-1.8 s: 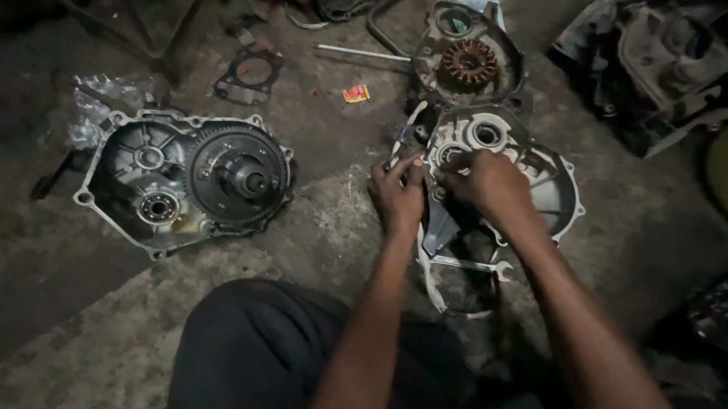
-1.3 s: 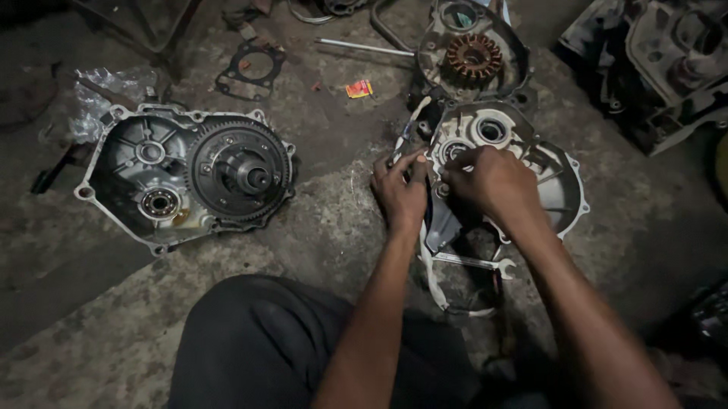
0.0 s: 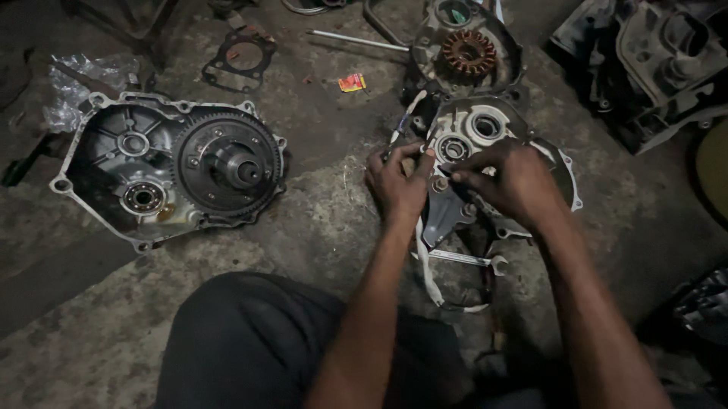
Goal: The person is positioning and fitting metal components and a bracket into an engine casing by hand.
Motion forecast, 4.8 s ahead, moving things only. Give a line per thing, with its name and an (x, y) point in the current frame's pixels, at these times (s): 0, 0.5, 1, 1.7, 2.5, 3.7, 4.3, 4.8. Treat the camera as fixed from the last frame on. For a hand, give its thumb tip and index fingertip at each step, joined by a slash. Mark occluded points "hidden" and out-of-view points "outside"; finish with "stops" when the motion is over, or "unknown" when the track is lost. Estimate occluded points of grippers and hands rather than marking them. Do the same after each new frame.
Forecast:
left hand: (432, 154)/(416, 150) (430, 156)/(414, 150) (429, 157)/(412, 150) (420, 153)/(415, 150) stops
right hand: (459, 181)/(462, 168) (451, 171)/(458, 163) (449, 175)/(462, 166) (450, 170)/(455, 161) (429, 162)/(440, 160) (426, 165)/(440, 162) (438, 166)/(446, 162) (430, 163)/(446, 158)

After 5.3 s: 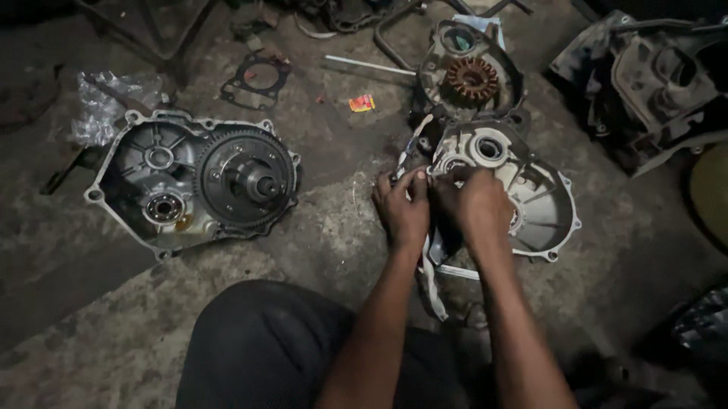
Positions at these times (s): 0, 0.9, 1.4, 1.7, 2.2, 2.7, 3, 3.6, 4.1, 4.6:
thin metal scraper blade: hidden (445, 170) (439, 148) (445, 148) (446, 150) (443, 144) (443, 155) (441, 161) hidden hidden
left hand: (421, 174)/(419, 169) (432, 173)/(422, 167) (431, 174)/(421, 166) (430, 173)/(422, 168) (428, 173)/(420, 167) (430, 174)/(421, 167) (429, 173)/(422, 167) (430, 171)/(422, 166) (425, 175)/(419, 169) (433, 155)/(410, 175)
right hand: (439, 183)/(452, 179) (445, 175)/(450, 170) (446, 160)/(456, 160) (446, 153)/(456, 160) (451, 152)/(462, 158) (444, 154)/(461, 160) (446, 154)/(465, 158) (442, 163)/(458, 166) (462, 175)/(480, 182) (467, 177)/(461, 164)

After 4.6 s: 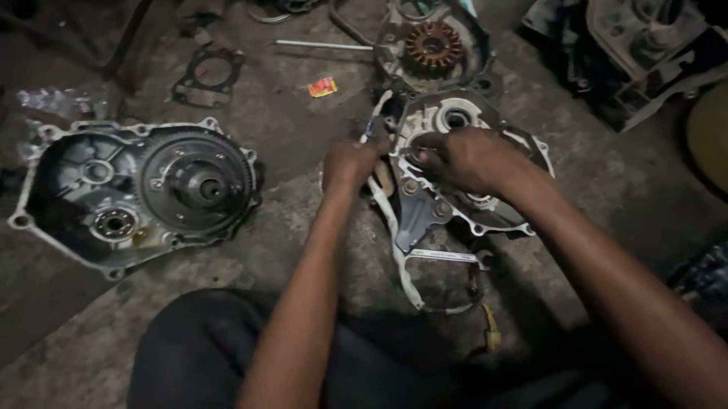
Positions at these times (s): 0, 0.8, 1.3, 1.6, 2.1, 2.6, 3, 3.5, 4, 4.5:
thin metal scraper blade: hidden (401, 162) hidden hidden hidden hidden hidden hidden (453, 183) (491, 199)
left hand: (390, 141)/(370, 165) (388, 157)/(382, 152) (384, 159)/(378, 156) (386, 163)/(379, 160) (384, 163)/(378, 159) (386, 166)/(379, 163) (384, 169)/(378, 161) (383, 167)/(379, 161) (392, 159)/(378, 163) (406, 165)/(389, 162)
right hand: (421, 161)/(417, 148) (415, 172)/(409, 161) (401, 175)/(405, 166) (402, 173)/(410, 162) (401, 170)/(408, 164) (404, 168)/(423, 166) (400, 170)/(416, 163) (400, 169)/(405, 162) (466, 196)/(464, 183) (482, 210)/(484, 196)

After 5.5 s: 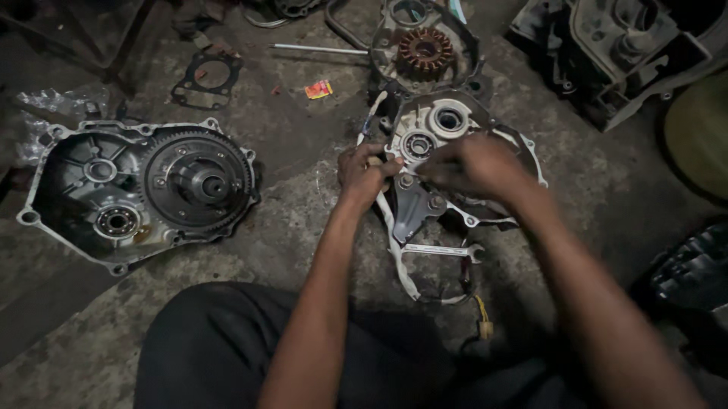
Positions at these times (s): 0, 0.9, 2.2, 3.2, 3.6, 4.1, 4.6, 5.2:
thin metal scraper blade: (414, 169) (524, 230) (497, 218) (483, 211) (498, 182) (415, 169) (409, 161) (406, 159)
left hand: (400, 163)/(388, 155) (415, 162)/(385, 144) (413, 161)/(384, 144) (413, 165)/(386, 148) (414, 171)/(385, 158) (396, 172)/(390, 173) (394, 167)/(389, 160) (396, 164)/(387, 159)
right hand: (433, 183)/(426, 172) (525, 248)/(522, 219) (505, 232)/(506, 213) (487, 223)/(497, 210) (480, 189)/(490, 173) (421, 173)/(424, 161) (415, 169)/(418, 160) (416, 168)/(418, 162)

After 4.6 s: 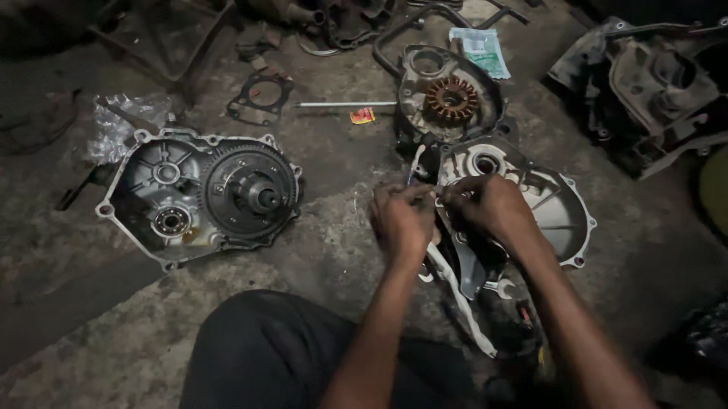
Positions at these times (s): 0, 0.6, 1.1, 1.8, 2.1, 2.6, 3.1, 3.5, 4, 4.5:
thin metal scraper blade: (446, 193) (443, 191) hidden hidden hidden hidden hidden hidden hidden (481, 189)
right hand: (452, 201)/(454, 193) (453, 201)/(454, 195) (451, 197)/(452, 196) (452, 199)/(454, 193) (457, 199)/(458, 196) (452, 191)/(456, 191) (448, 195)/(451, 194) (445, 194)/(451, 193) (439, 188)/(445, 184) (466, 195)/(474, 185)

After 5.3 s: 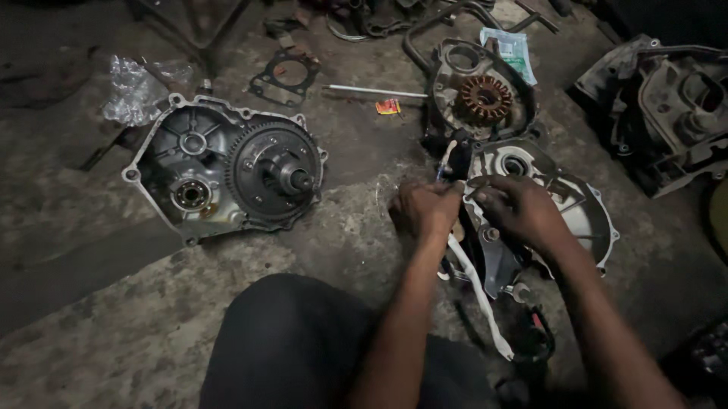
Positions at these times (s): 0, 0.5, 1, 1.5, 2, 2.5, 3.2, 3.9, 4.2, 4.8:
thin metal scraper blade: (474, 191) (474, 188) (476, 189) (473, 185) (477, 184) (476, 184) (512, 173) (524, 168) (530, 152) (539, 101)
left hand: (460, 186)/(446, 195) (463, 179)/(456, 188) (465, 184)/(457, 191) (460, 174)/(454, 182) (466, 172)/(456, 177) (466, 171)/(453, 182) (461, 178)/(456, 175) (457, 188)/(456, 173) (459, 188)/(458, 176) (464, 192)/(458, 175)
right hand: (480, 200)/(482, 183) (482, 194)/(484, 187) (484, 194)/(484, 191) (479, 193)/(480, 189) (478, 191)/(477, 187) (478, 197)/(479, 191) (502, 175)/(503, 165) (515, 173)/(521, 168) (505, 166)/(506, 153) (504, 117)/(507, 124)

